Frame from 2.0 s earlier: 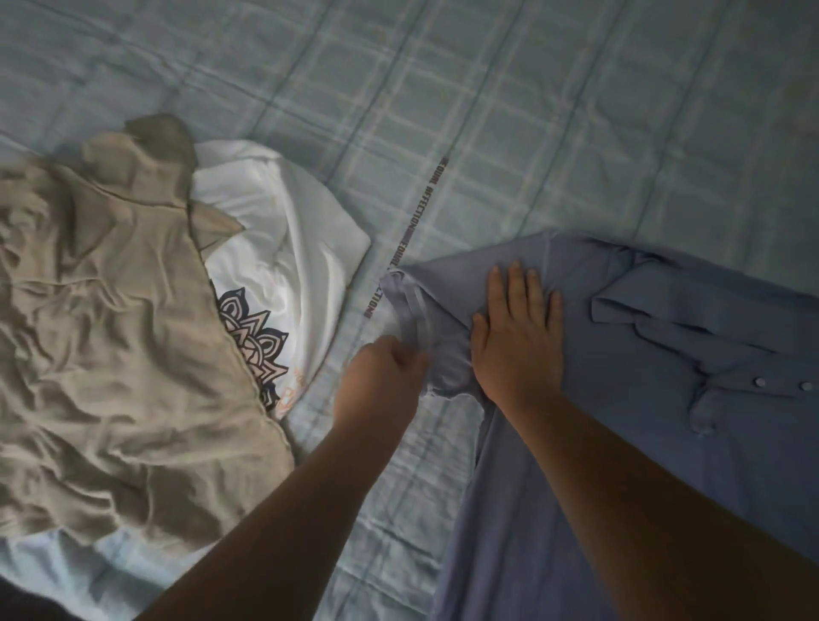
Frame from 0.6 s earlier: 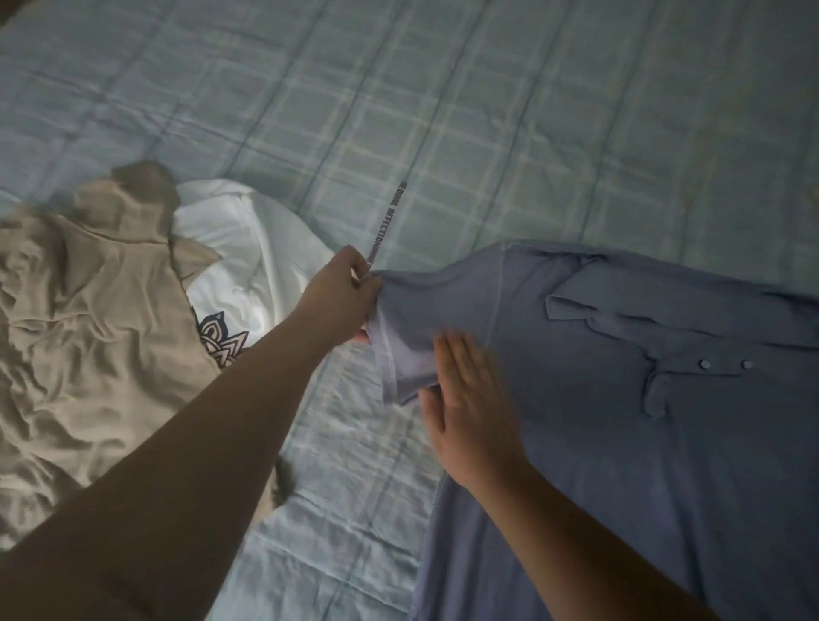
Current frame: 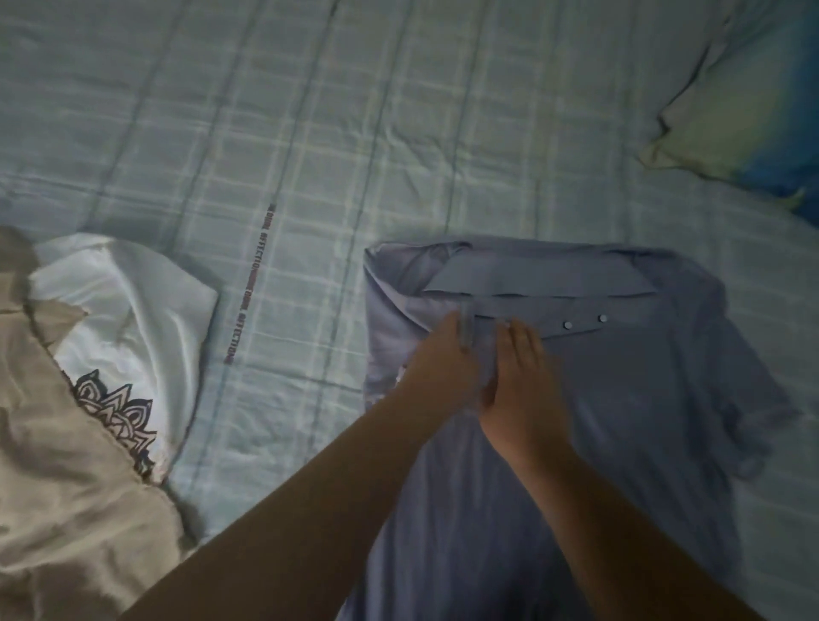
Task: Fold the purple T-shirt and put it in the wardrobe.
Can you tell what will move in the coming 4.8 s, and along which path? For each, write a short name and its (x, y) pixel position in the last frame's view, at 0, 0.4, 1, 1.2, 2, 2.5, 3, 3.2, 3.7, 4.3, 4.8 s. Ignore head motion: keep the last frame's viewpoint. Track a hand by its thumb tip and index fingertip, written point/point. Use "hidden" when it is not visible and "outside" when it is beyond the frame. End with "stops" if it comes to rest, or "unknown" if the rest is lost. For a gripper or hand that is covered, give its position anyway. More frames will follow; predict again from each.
purple polo T-shirt: (550, 455) (544, 461) (541, 483) (551, 493) (594, 482) (604, 481) (613, 485) (581, 480) (548, 512) (545, 525) (590, 605)
left hand: (469, 342)/(481, 334) (411, 398)/(403, 369) (432, 443)/(445, 427) (487, 450)/(498, 421) (750, 454)/(741, 439) (808, 460)/(804, 456) (752, 446)/(771, 443) (667, 443)/(686, 444) (579, 468)/(592, 460) outside outside
right hand: (494, 385)/(505, 326) (471, 374)/(457, 316) (487, 377)/(474, 325) (568, 398)/(566, 348) (807, 391)/(805, 394) outside outside/(817, 343) (698, 310)/(686, 313) (649, 399)/(641, 378) outside outside

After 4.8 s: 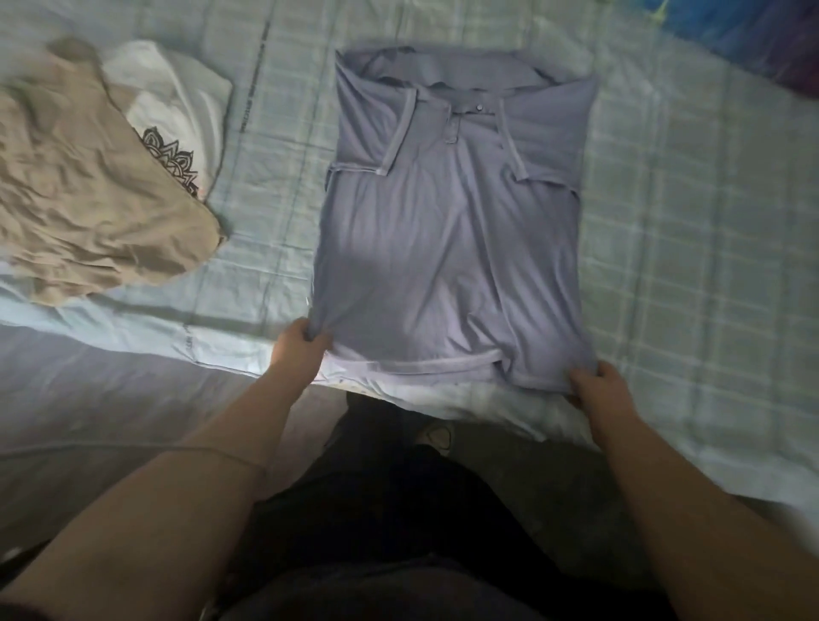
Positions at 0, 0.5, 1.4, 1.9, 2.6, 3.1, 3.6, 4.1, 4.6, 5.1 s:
purple polo T-shirt: (457, 224) (456, 244) (445, 175) (446, 124) (456, 115) (458, 120) (460, 114) (459, 113) (463, 103) (433, 96)
left hand: (327, 336)/(323, 340) (290, 377)/(286, 375) (282, 240)/(286, 230) (313, 73)/(315, 64) (365, 55)/(362, 36) (375, 159)/(369, 132) (403, 139)/(398, 119) (593, 77)/(571, 66) (572, 84)/(568, 79) (482, 6)/(477, 3)
right hand: (568, 372)/(571, 368) (600, 396)/(600, 391) (612, 259)/(609, 249) (611, 107)/(619, 92) (569, 51)/(583, 36) (528, 159)/(546, 135) (553, 153)/(564, 139) (559, 197)/(583, 191) (561, 185)/(571, 188) (438, 145)/(447, 126)

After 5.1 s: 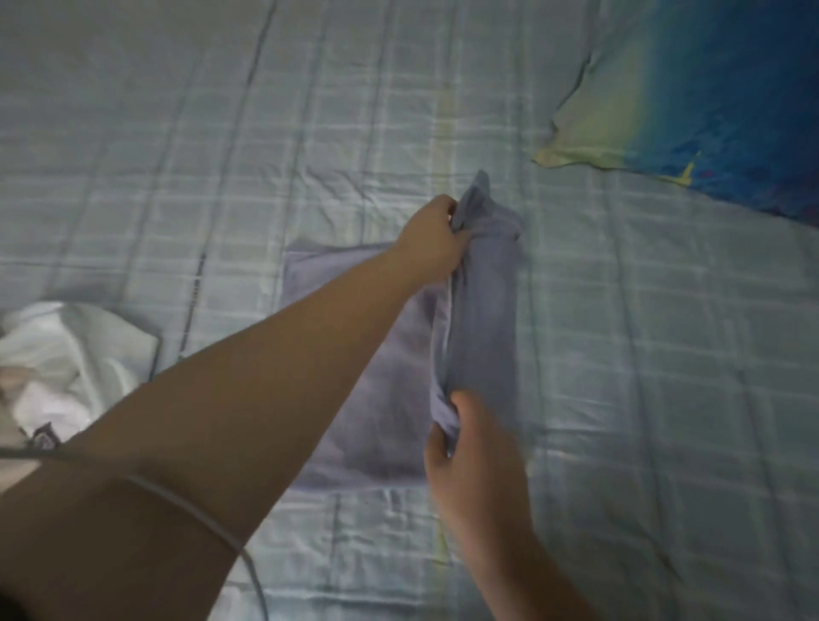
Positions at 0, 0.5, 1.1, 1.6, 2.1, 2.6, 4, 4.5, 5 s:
purple polo T-shirt: (416, 359) (340, 361) (318, 362) (344, 362) (341, 374) (363, 458) (347, 388) (355, 388) (366, 389)
left hand: (465, 229)/(456, 220) (281, 267)/(280, 253) (254, 309)/(255, 280) (322, 494)/(326, 425) (265, 491)/(308, 452) outside/(328, 583) (326, 405)/(321, 366) (309, 399)/(295, 358) (307, 369)/(291, 387)
right hand: (433, 437)/(443, 413) (256, 454)/(254, 433) (256, 475)/(252, 458) (395, 495)/(396, 426) (434, 495)/(404, 453) (471, 613)/(431, 567) (383, 384)/(391, 349) (405, 375)/(420, 345) (432, 354)/(448, 374)

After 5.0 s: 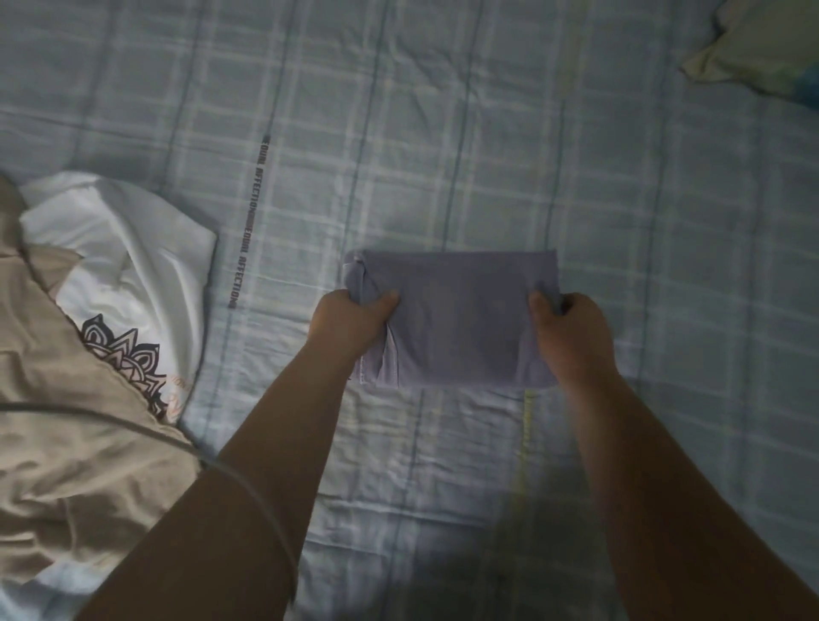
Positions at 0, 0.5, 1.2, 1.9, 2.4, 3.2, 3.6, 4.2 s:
purple polo T-shirt: (454, 319) (585, 474) hidden hidden hidden hidden hidden hidden
left hand: (394, 290)/(368, 307) (407, 368)/(404, 334) unknown
right hand: (536, 291)/(544, 314) (717, 361)/(682, 367) unknown

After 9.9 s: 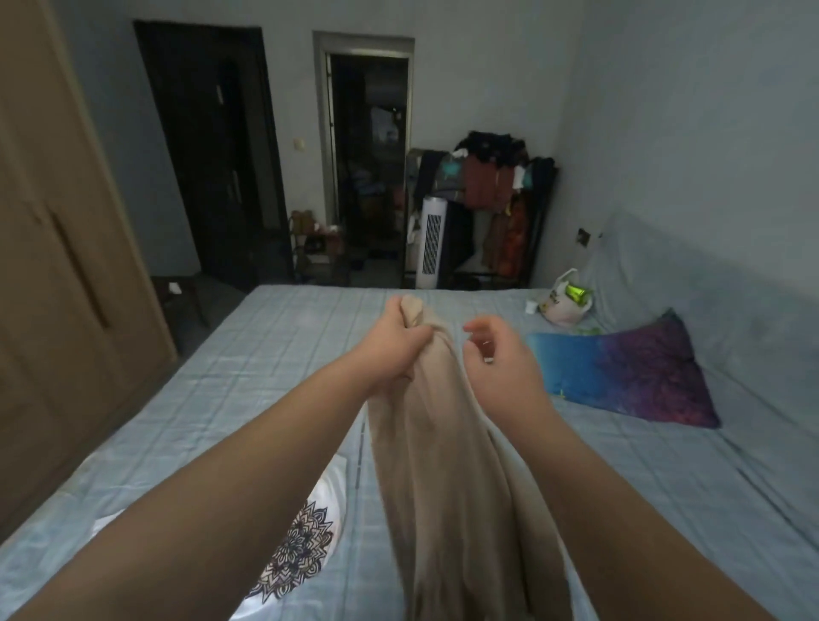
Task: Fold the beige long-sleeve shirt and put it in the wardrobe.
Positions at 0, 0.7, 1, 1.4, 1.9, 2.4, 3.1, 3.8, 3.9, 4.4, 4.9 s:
beige long-sleeve shirt: (461, 487) (427, 444) (462, 468) (453, 469) (371, 522) (355, 561) (411, 541) (440, 509) (441, 509) (436, 499) (438, 508)
left hand: (431, 326)/(423, 313) (434, 340)/(441, 309) (391, 319)/(417, 294) (383, 315)/(369, 326) (289, 338)/(287, 346) (248, 334)/(242, 350) (341, 378)/(337, 391) (396, 413)/(391, 419) (396, 418)/(390, 423) (394, 422)/(391, 417) (409, 427)/(399, 415)
right hand: (462, 344)/(460, 327) (478, 332)/(458, 320) (530, 334)/(505, 325) (553, 332)/(559, 353) (528, 343)/(526, 358) (533, 357)/(575, 392) (532, 389)/(540, 395) (477, 411)/(476, 419) (473, 417)/(472, 423) (465, 421)/(463, 417) (449, 428)/(454, 415)

